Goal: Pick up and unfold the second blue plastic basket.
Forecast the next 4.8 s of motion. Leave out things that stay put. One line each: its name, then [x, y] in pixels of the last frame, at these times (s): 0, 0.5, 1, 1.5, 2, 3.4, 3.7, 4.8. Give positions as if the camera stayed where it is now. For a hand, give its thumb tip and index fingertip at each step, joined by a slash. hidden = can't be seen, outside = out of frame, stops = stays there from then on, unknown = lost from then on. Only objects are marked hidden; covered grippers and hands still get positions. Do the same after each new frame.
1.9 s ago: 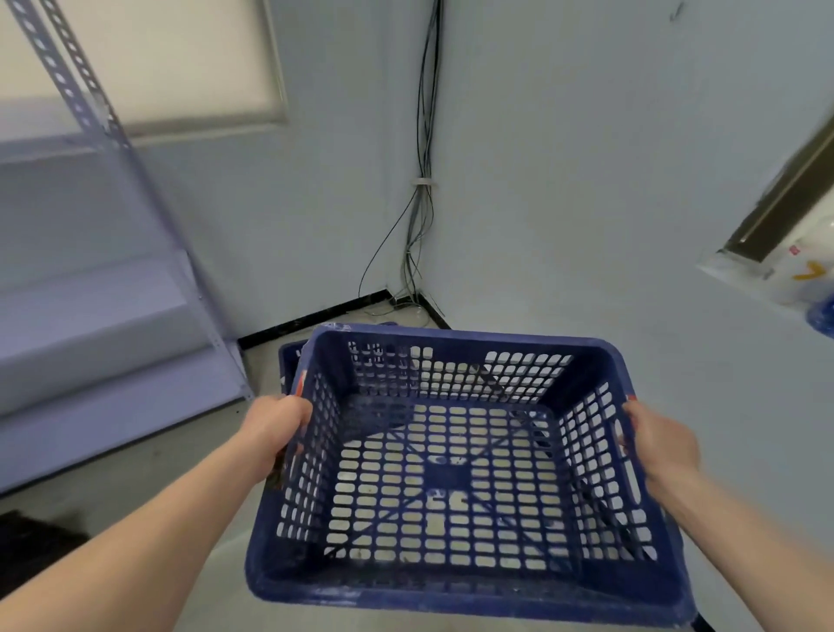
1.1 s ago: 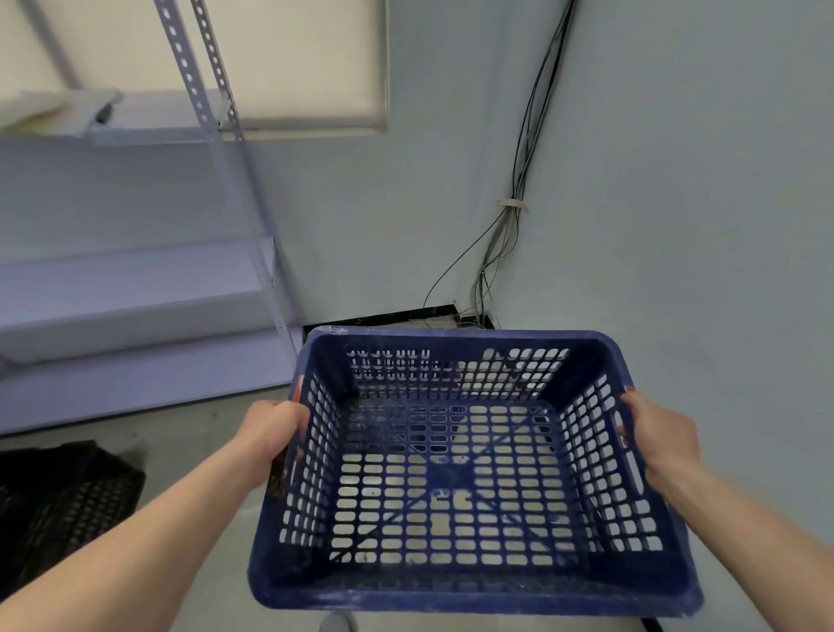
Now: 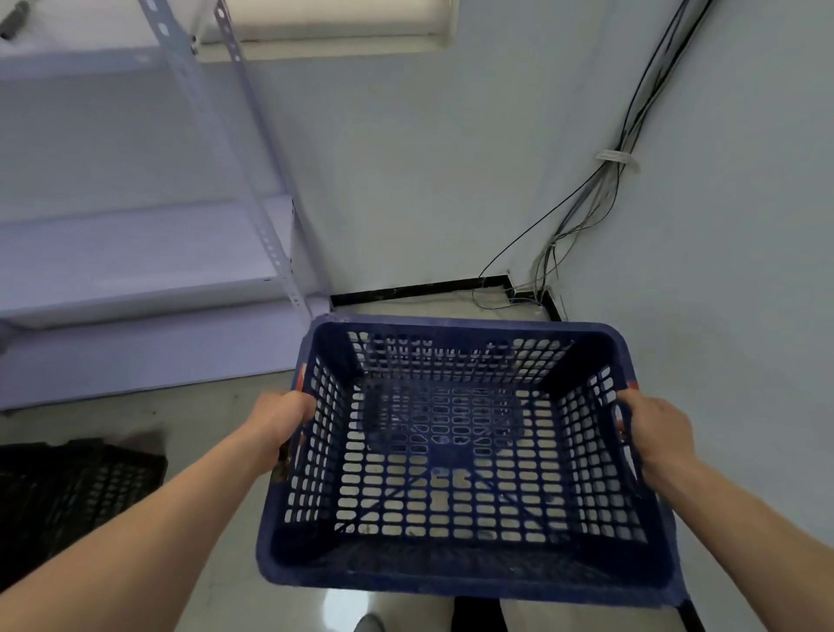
blue plastic basket with red handle marks: [460, 453] [465, 401] [457, 398] [450, 378] [448, 378] [447, 353] stops
left hand: [311, 418]/[313, 416] [360, 381]/[361, 378] [371, 387]/[360, 374] [356, 364]/[357, 351] [357, 369]/[354, 353] [354, 346]/[354, 339] stops
right hand: [618, 391]/[608, 417] [571, 361]/[569, 370] [537, 389]/[563, 364] [544, 359]/[539, 344] [547, 368]/[543, 352] [531, 328]/[529, 321] [532, 328]/[532, 322] [526, 332]/[530, 320]

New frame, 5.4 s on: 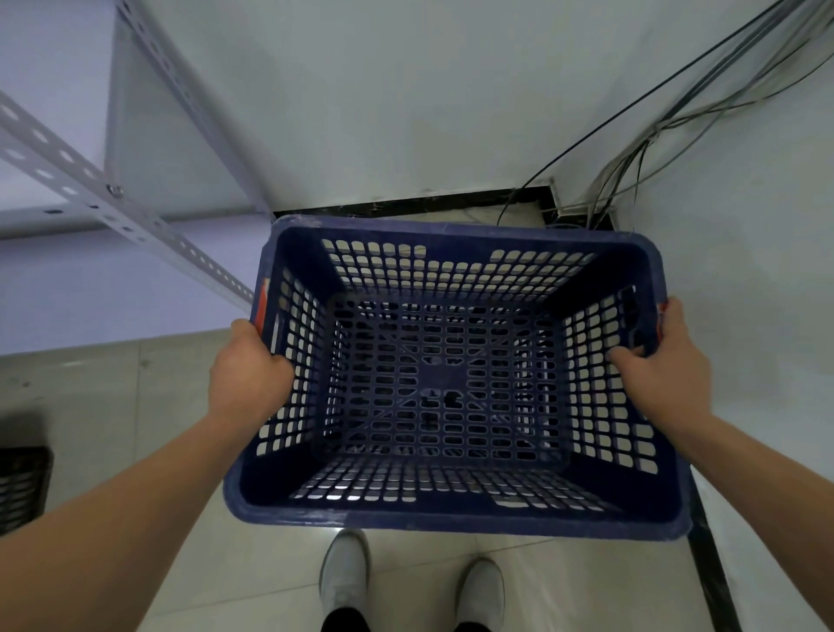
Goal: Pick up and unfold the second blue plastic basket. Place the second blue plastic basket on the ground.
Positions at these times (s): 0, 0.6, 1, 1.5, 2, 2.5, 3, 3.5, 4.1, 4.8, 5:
blue plastic basket with red handle marks: [451, 378] [453, 380] [459, 447] [459, 447] [459, 447] [459, 447] [459, 447] [459, 447] hidden hidden hidden
left hand: [267, 360]/[259, 344] [278, 364]/[260, 338] [280, 403]/[234, 299] unknown
right hand: [615, 349]/[642, 312] [596, 357]/[650, 311] [622, 430]/[661, 316] outside unknown

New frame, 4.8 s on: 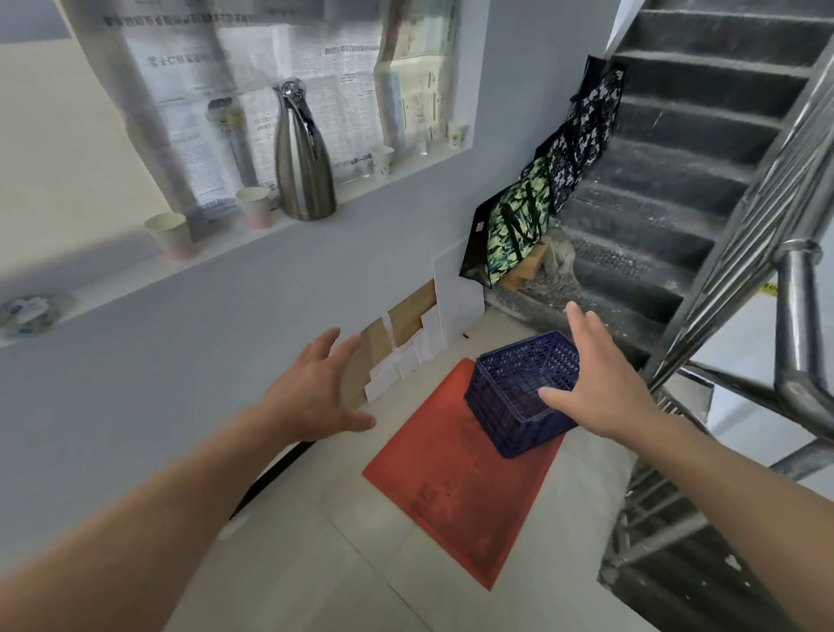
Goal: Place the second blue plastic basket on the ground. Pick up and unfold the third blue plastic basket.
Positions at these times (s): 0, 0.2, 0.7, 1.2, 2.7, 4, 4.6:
blue plastic basket with chipped rim: [524, 392] [524, 392] [524, 392] [524, 392] [539, 378] [502, 361] [509, 394]
left hand: [377, 420]/[358, 326] [439, 376]/[416, 295] [500, 325]/[482, 267] [502, 281]/[485, 249] [511, 355]/[490, 348] [462, 331]/[463, 344] [469, 362]/[467, 361]
right hand: [537, 387]/[573, 297] [574, 350]/[600, 274] [601, 305]/[621, 256] [576, 270]/[592, 250] [561, 338]/[571, 331] [576, 341]/[568, 362] [548, 353]/[561, 374]

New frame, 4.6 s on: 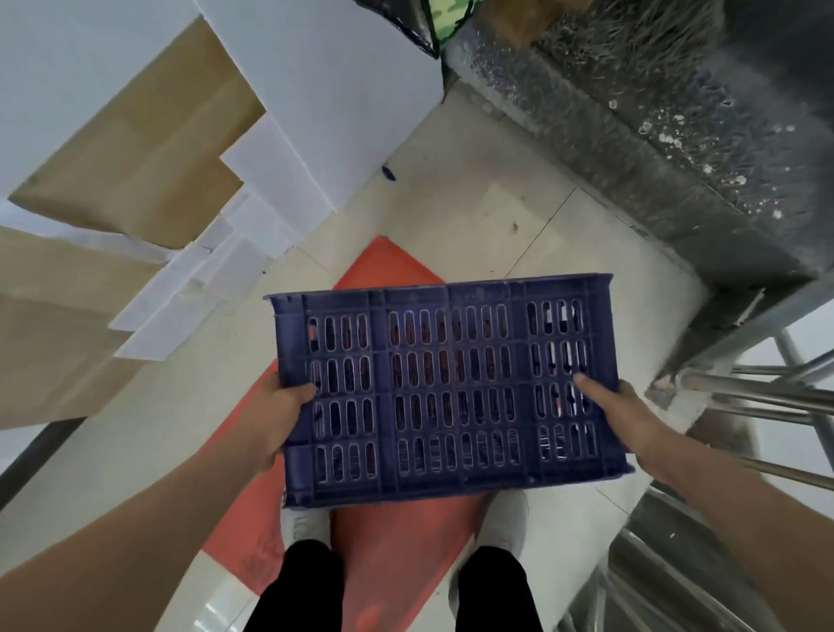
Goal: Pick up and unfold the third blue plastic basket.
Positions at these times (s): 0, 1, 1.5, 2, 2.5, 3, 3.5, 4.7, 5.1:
blue plastic basket with chipped rim: [447, 388] [415, 361] [412, 364] [407, 386] [408, 428] [406, 450] [369, 446] [348, 576] outside
left hand: [315, 388]/[313, 374] [236, 281]/[229, 303] [262, 302]/[252, 312] [224, 381]/[223, 364] [233, 531]/[213, 496] [251, 501]/[254, 475] [219, 481]/[215, 458] outside unknown
right hand: [562, 370]/[581, 385] [605, 300]/[606, 314] [547, 303]/[581, 300] [549, 380]/[584, 363] [552, 529]/[601, 506] [526, 505]/[541, 492] [495, 494]/[517, 476] outside unknown

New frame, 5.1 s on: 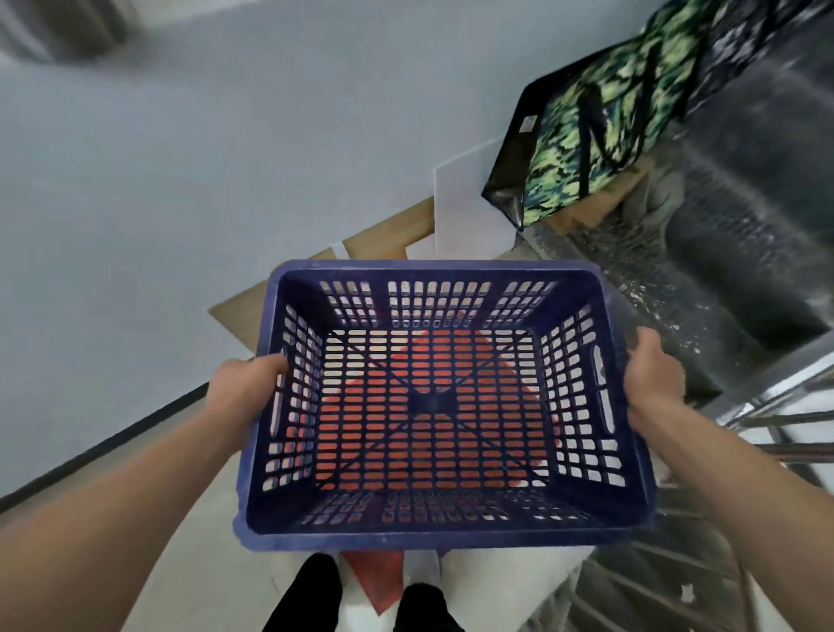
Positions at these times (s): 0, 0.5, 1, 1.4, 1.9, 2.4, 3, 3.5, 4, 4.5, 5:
blue plastic basket with chipped rim: [439, 404] [256, 468] outside hidden hidden hidden hidden hidden hidden hidden hidden
left hand: [286, 367]/[277, 377] outside unknown
right hand: [650, 327]/[610, 363] [491, 234]/[486, 288] outside outside unknown

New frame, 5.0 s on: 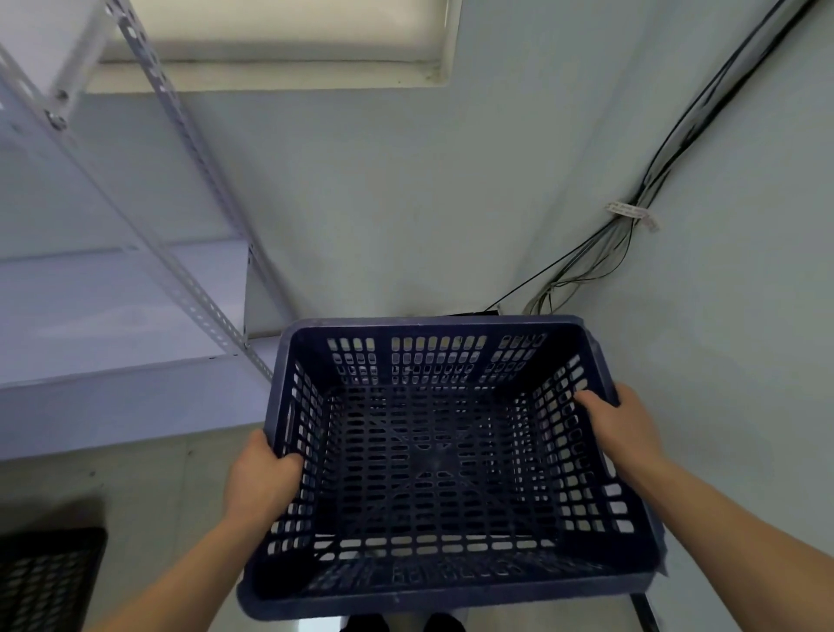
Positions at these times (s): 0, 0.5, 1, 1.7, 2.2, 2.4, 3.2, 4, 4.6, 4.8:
blue plastic basket with chipped rim: [442, 463] [442, 439] stops
left hand: [290, 461]/[286, 446] [291, 421]/[291, 412] [296, 422]/[290, 411] [295, 413]/[293, 403] [295, 416]/[289, 405] [291, 417]/[290, 411] [292, 419]/[285, 403] [280, 445]/[275, 428] [288, 448]/[275, 419] [306, 442]/[282, 393]
right hand: [580, 393]/[584, 400] [578, 382]/[584, 383] [581, 380]/[591, 372] [577, 382]/[587, 376] [575, 382]/[592, 378] [580, 384]/[588, 382] [563, 399]/[591, 383] [559, 430]/[616, 382] [556, 433]/[619, 382] [539, 424]/[594, 362]

